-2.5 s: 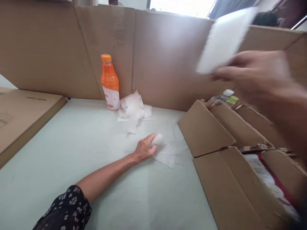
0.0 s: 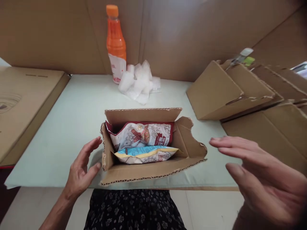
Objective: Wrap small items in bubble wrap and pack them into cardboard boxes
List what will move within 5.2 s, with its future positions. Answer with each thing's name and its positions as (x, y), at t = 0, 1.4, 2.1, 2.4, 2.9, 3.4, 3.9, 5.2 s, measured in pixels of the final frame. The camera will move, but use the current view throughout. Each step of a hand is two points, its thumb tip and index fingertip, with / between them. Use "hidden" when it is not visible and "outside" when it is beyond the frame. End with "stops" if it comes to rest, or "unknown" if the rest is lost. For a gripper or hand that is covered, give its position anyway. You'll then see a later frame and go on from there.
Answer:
cardboard box with snack bags: (148, 148) (100, 98) (102, 99) (102, 97) (110, 80) stops
bubble wrap sheet: (140, 86) (142, 81) (149, 142) (149, 142) (149, 142) (154, 135) (146, 139) (144, 133)
left hand: (102, 161)/(99, 139) (97, 122)/(89, 120) (96, 122)/(89, 118) (94, 119)/(91, 117) (104, 115)/(99, 106) (136, 151)/(143, 153) (127, 160)/(137, 151) (137, 146)/(140, 143)
right hand: (215, 164)/(213, 150) (147, 78)/(146, 77) (146, 139)/(139, 131) (130, 113)/(130, 104) (153, 102)/(153, 93) (168, 114)/(166, 111) (168, 162)/(158, 148) (152, 156)/(148, 152)

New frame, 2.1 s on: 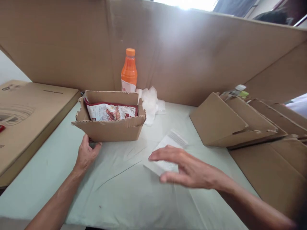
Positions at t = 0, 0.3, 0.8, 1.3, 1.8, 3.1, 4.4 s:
cardboard box with snack bags: (113, 119) (113, 119) (122, 102) stops
bubble wrap sheet: (166, 153) (166, 153) (166, 153) (170, 162) (159, 166) (154, 159) (149, 177)
left hand: (101, 141)/(95, 136) (100, 138)/(96, 134) (110, 134)/(106, 124) (143, 178)/(150, 181) (133, 189)/(145, 179) (143, 171)/(146, 168) (145, 183)/(141, 163)
right hand: (157, 168)/(149, 158) (137, 134)/(137, 125) (160, 124)/(159, 115) (174, 137)/(172, 134) (177, 195)/(166, 177) (160, 186)/(155, 180) (156, 186)/(152, 176)

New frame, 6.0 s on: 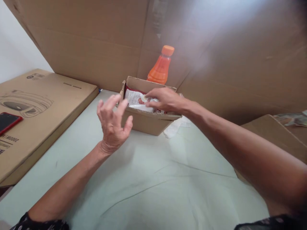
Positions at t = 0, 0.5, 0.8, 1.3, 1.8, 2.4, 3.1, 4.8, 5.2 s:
cardboard box with snack bags: (148, 112) (149, 113) (153, 157) (126, 144) (99, 108) (74, 76) stops
cardboard box with white carton: (269, 131) (269, 131) (269, 131) (269, 131) (269, 131) (269, 131) (263, 151) (128, 115) (128, 115)
left hand: (129, 116)/(128, 100) (135, 126)/(129, 113) (130, 210)/(115, 180) (114, 190)/(81, 157) unknown

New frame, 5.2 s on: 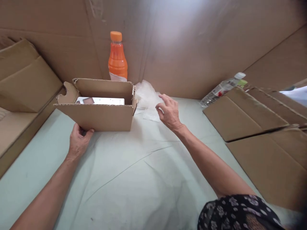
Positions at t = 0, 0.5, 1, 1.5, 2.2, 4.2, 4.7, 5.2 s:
bubble wrap sheet: hidden (145, 104) (159, 142) (158, 156) (156, 161) (153, 163) (155, 165) (155, 165)
bubble wrap sheet: hidden hidden (149, 103) (149, 103) (149, 98) (218, 45) (175, 104) (187, 117)
left hand: (94, 129)/(87, 126) (91, 129)/(86, 124) (83, 133)/(65, 121) (145, 179)/(157, 167) (142, 183)/(151, 183) (141, 187)/(148, 188) (143, 188)/(149, 189) (143, 187)/(149, 190)
right hand: (158, 109)/(155, 108) (150, 109)/(146, 111) (167, 150)/(168, 146) (166, 172)/(164, 165) (157, 103)/(154, 103) (200, 86)/(196, 86) (173, 114)/(171, 110) (166, 109)/(164, 111)

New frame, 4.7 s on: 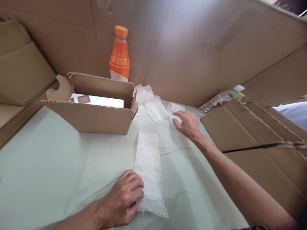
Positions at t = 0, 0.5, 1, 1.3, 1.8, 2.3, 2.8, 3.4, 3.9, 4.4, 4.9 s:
bubble wrap sheet: (150, 174) (149, 174) (148, 176) (152, 202) (152, 202) (152, 202) (152, 202) (150, 167) (151, 163) (149, 175) (148, 177)
bubble wrap sheet: (176, 111) (180, 118) stops
bubble wrap sheet: (156, 109) (159, 108) (164, 114) (193, 132) (149, 154) (147, 148) (147, 150) (146, 143) (147, 145) (147, 160) (146, 166)
left hand: (135, 199)/(141, 201) (135, 198)/(141, 201) (138, 201)/(145, 190) (133, 171)/(125, 141) (144, 170)/(133, 146) (148, 167)/(141, 150) (125, 184)/(135, 174) (137, 172)/(139, 150) (139, 176)/(144, 161) (134, 176)/(138, 166) (136, 175)/(138, 161)
right hand: (171, 119)/(169, 115) (164, 114)/(162, 115) (172, 111)/(178, 114) (210, 135)/(218, 130) (154, 128)/(155, 124) (153, 123)/(150, 118) (161, 162)/(152, 155) (158, 162)/(155, 160) (153, 171)/(147, 171) (152, 194)/(146, 187) (151, 189)/(147, 179)

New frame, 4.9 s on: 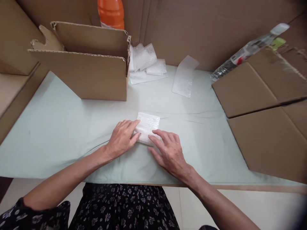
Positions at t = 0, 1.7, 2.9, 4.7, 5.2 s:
cardboard box with white carton: (87, 65) (87, 65) (87, 65) (115, 102) (29, 94)
bubble wrap sheet: (146, 130) outside (129, 44) (138, 82) (138, 82)
bubble wrap sheet: (147, 126) outside (131, 46) (138, 82) (138, 82)
left hand: (137, 132)/(140, 122) (78, 66)/(74, 36) (115, 54)/(118, 58) (98, 140)/(69, 118) (36, 137)/outside
right hand: (150, 143)/(147, 136) outside (124, 45)/(131, 42) (135, 107)/(138, 99) (57, 97)/(55, 81)

